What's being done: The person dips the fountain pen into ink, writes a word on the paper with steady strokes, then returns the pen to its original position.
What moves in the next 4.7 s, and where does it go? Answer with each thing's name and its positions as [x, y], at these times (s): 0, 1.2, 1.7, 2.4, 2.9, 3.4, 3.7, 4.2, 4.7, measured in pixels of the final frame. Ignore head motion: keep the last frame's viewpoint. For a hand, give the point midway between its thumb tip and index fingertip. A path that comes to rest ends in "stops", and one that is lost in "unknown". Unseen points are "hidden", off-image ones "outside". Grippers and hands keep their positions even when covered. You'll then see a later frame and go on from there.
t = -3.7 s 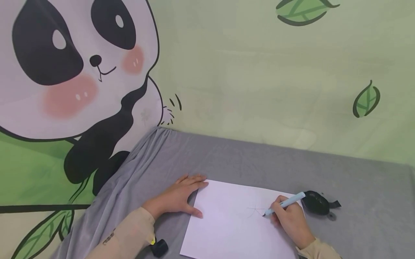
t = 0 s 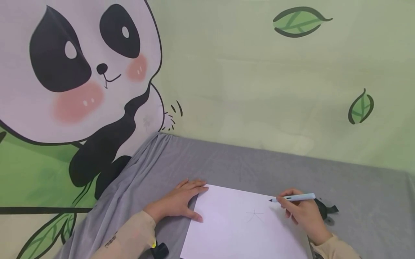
light blue fountain pen: [293, 198] [319, 197] [331, 202] [343, 212] [342, 215] [343, 216] [341, 216] [334, 216] hidden
right hand: [270, 192] [303, 185] [314, 192] [324, 201] [325, 205] [329, 207] [328, 208] [325, 215] unknown

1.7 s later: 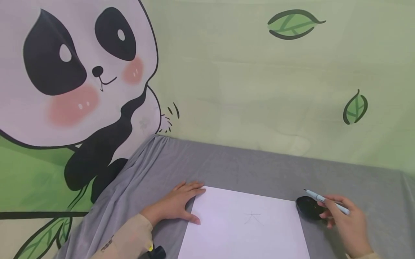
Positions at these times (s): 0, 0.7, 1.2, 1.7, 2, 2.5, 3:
light blue fountain pen: [327, 201] [339, 211] [339, 214] [339, 216] [338, 216] [331, 216] hidden
right hand: [310, 192] [321, 200] [322, 205] [326, 207] [325, 208] [322, 214] unknown

